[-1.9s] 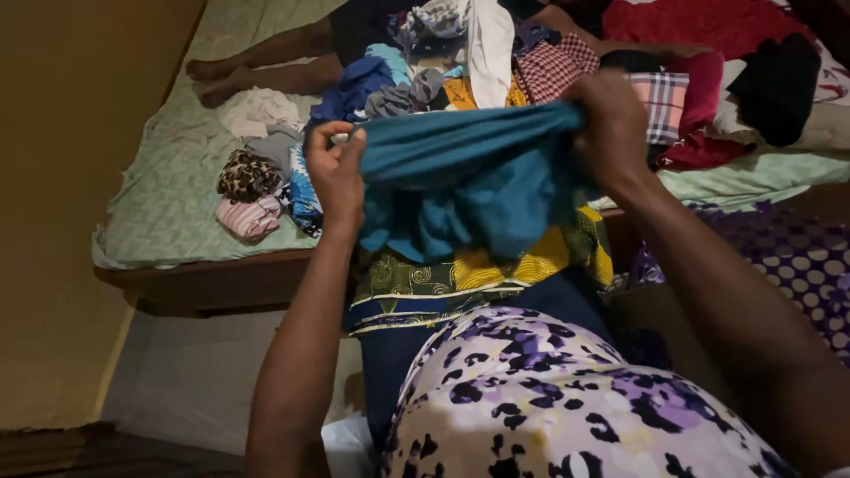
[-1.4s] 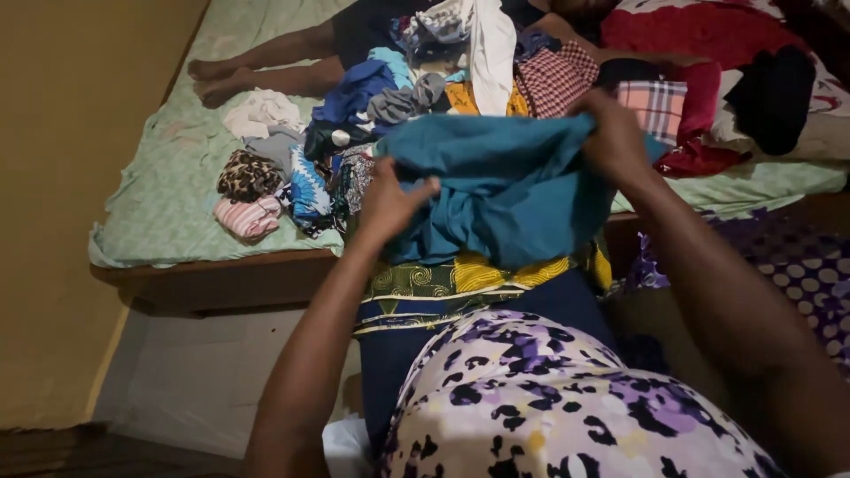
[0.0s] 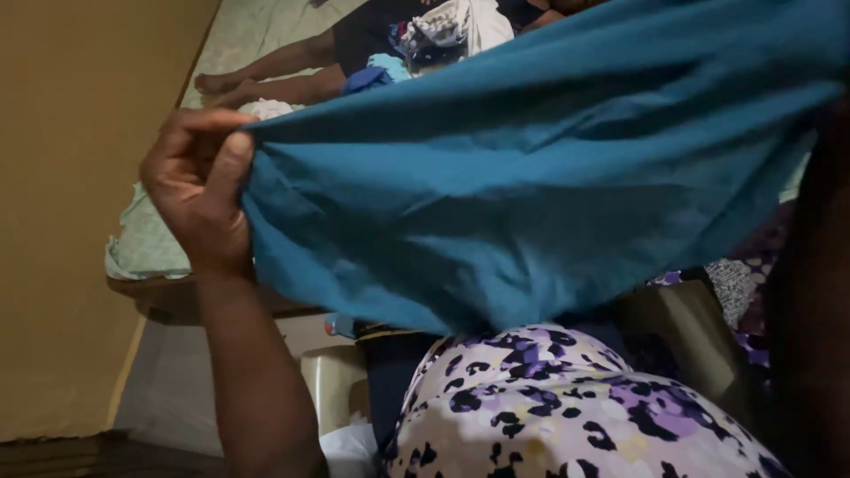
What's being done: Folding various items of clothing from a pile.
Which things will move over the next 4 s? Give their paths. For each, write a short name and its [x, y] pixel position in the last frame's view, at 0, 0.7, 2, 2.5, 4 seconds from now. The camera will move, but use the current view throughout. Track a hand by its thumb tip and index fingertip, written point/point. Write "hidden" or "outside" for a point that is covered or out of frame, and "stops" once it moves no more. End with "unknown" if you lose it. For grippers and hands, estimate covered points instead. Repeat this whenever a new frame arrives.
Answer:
teal cloth: [518, 173] [510, 224] [487, 196] [493, 207] [476, 183]
left hand: [241, 129]/[240, 123] [406, 200]/[384, 248] [369, 153]/[360, 136] [458, 230]/[447, 193] [317, 135]/[314, 123]
right hand: [644, 68]/[642, 57] [473, 294]/[470, 270] [525, 165]/[528, 160] [527, 148]/[525, 144] [567, 149]/[563, 143]

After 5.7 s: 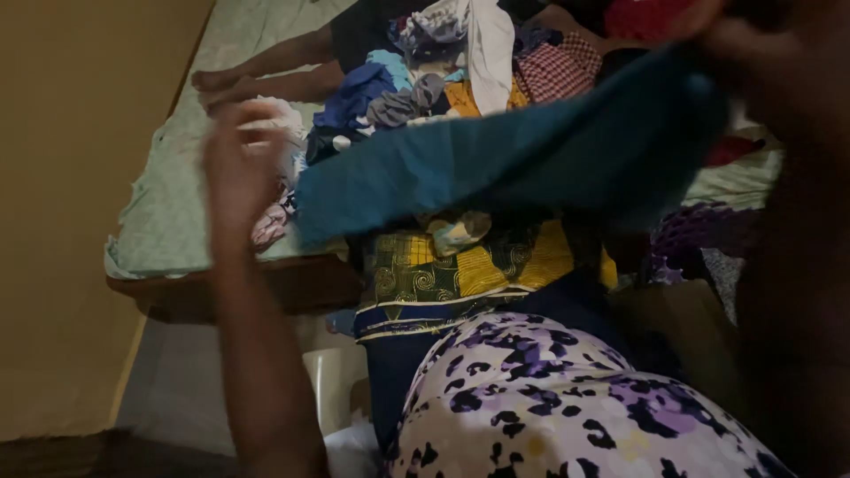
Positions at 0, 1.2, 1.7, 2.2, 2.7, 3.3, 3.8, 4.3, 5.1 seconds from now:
teal cloth: [518, 159] [446, 191] [450, 195] [565, 146] [597, 155] [506, 112] [520, 173] [423, 188] [422, 164]
left hand: [286, 136]/[279, 119] [421, 151]/[417, 120] [454, 164]/[440, 159] [454, 205]/[446, 140] [335, 186]/[338, 176] [264, 179]/[271, 174] [486, 220]/[466, 214] [358, 142]/[372, 126] [253, 111]/[278, 90]
right hand: [633, 66]/[628, 72] [478, 181]/[486, 174] [480, 200]/[478, 171] [749, 88]/[741, 67] [812, 69]/[809, 44] [694, 43]/[702, 10] [542, 45]/outside [492, 249]/[482, 247] [578, 80]/[556, 95]

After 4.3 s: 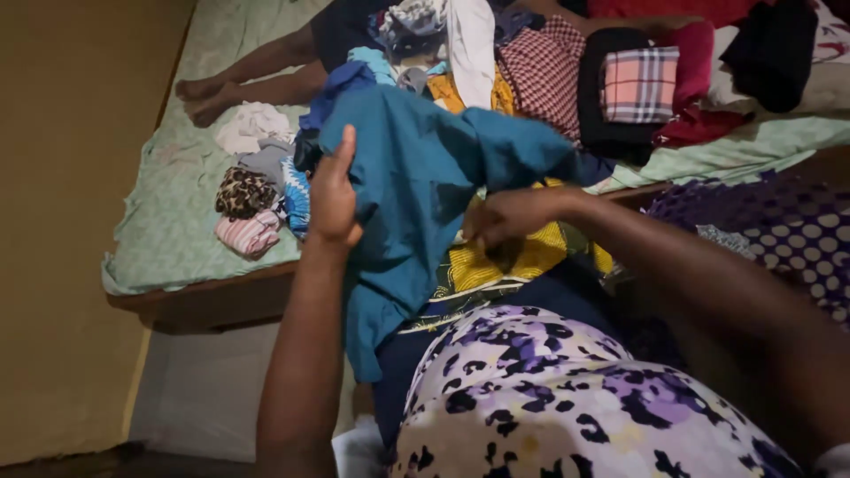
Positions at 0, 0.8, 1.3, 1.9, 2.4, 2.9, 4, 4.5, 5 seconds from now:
teal cloth: [414, 186] [410, 162] [419, 163] [411, 170] [451, 217] [447, 245] [446, 224] [444, 244] [447, 238]
left hand: [345, 141]/[360, 125] [232, 117]/[258, 94] [246, 125]/[245, 99] [222, 120]/[226, 108] [404, 167]/[388, 158] [456, 171]/[458, 153] [413, 146]/[418, 155] [426, 147]/[436, 142] [420, 146]/[441, 140]
right hand: [488, 244]/[478, 242] [566, 68]/[545, 85] [584, 39]/[567, 48] [602, 41]/[592, 66] [540, 100]/[510, 113] [462, 197]/[489, 170] [452, 237]/[451, 240] [474, 170]/[480, 182] [491, 146]/[504, 135]

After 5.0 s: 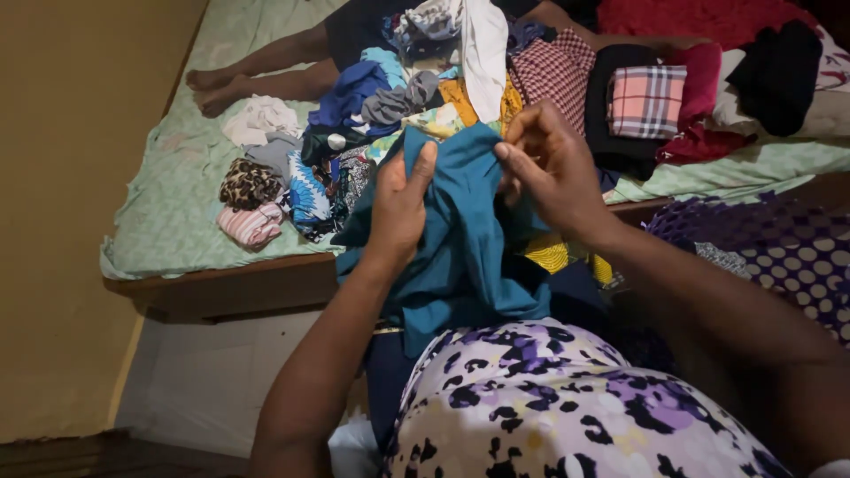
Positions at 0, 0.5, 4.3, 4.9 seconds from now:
teal cloth: [452, 239] [450, 244] [461, 146] [405, 158]
left hand: [429, 146]/[449, 142] [439, 153]/[459, 149] [140, 123]/[152, 147] [17, 149]/[79, 174]
right hand: [499, 149]/[512, 139] [481, 180]/[476, 198] unknown

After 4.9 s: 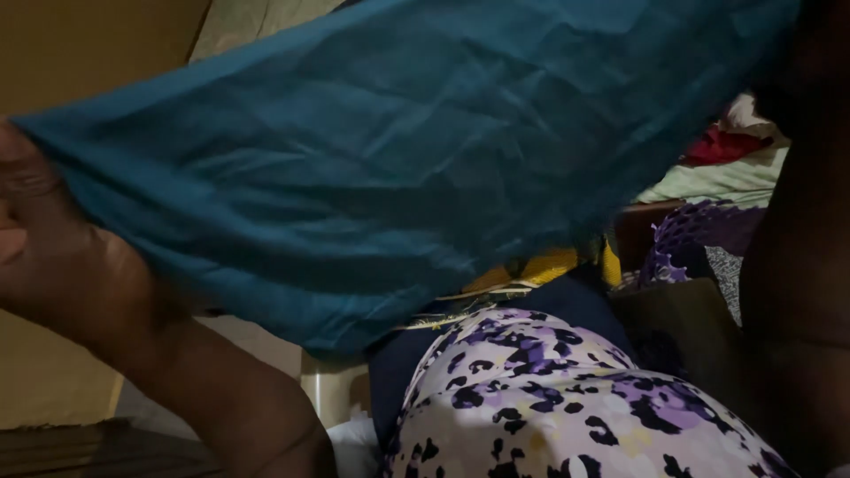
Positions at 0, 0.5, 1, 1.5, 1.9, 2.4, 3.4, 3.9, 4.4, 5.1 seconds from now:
teal cloth: [412, 153] [461, 210] [466, 214] [481, 253] [483, 260] [476, 255] [486, 250] [503, 231] [535, 223] [464, 257]
left hand: [22, 140]/[85, 166] [279, 120]/[274, 129] [293, 167]/[294, 166] [337, 314]/[336, 314] [409, 211]/[404, 190] [466, 271]/[440, 223] [515, 307]/[517, 250] [517, 304]/[513, 231] [506, 266]/[513, 242] [430, 199]/[430, 203]

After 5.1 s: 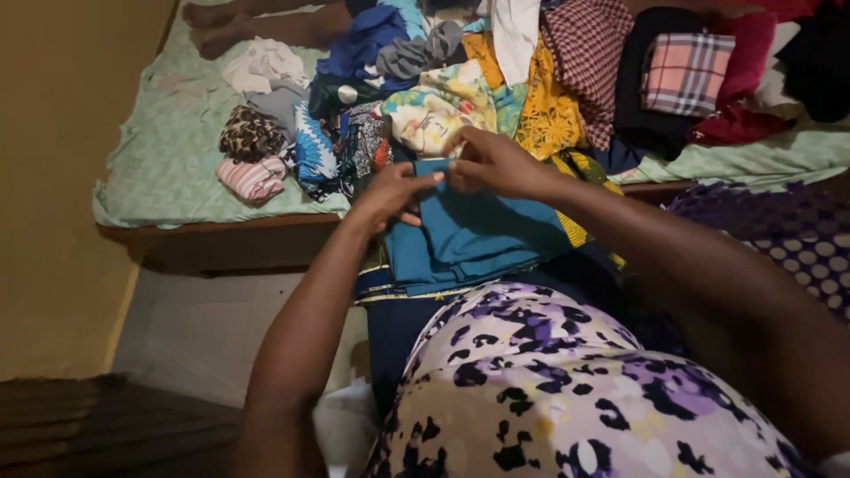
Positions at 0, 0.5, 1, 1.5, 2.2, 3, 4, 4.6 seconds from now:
teal cloth: [471, 232] [458, 216] [446, 229] [456, 234] [456, 236] [463, 232] [476, 226] [466, 217]
left hand: [437, 171]/[436, 176] [427, 170]/[421, 156] [399, 185]/[384, 168] [456, 221]/[437, 186] [483, 256]/[462, 202] [470, 287]/[450, 201] [448, 178]/[457, 196] [429, 196]/[428, 203]
right hand: [450, 170]/[446, 158] [489, 259]/[468, 228] [448, 265]/[449, 236] [468, 256]/[479, 201] [479, 220]/[483, 186] [481, 229]/[486, 203] [483, 236]/[463, 191] [481, 261]/[468, 234]

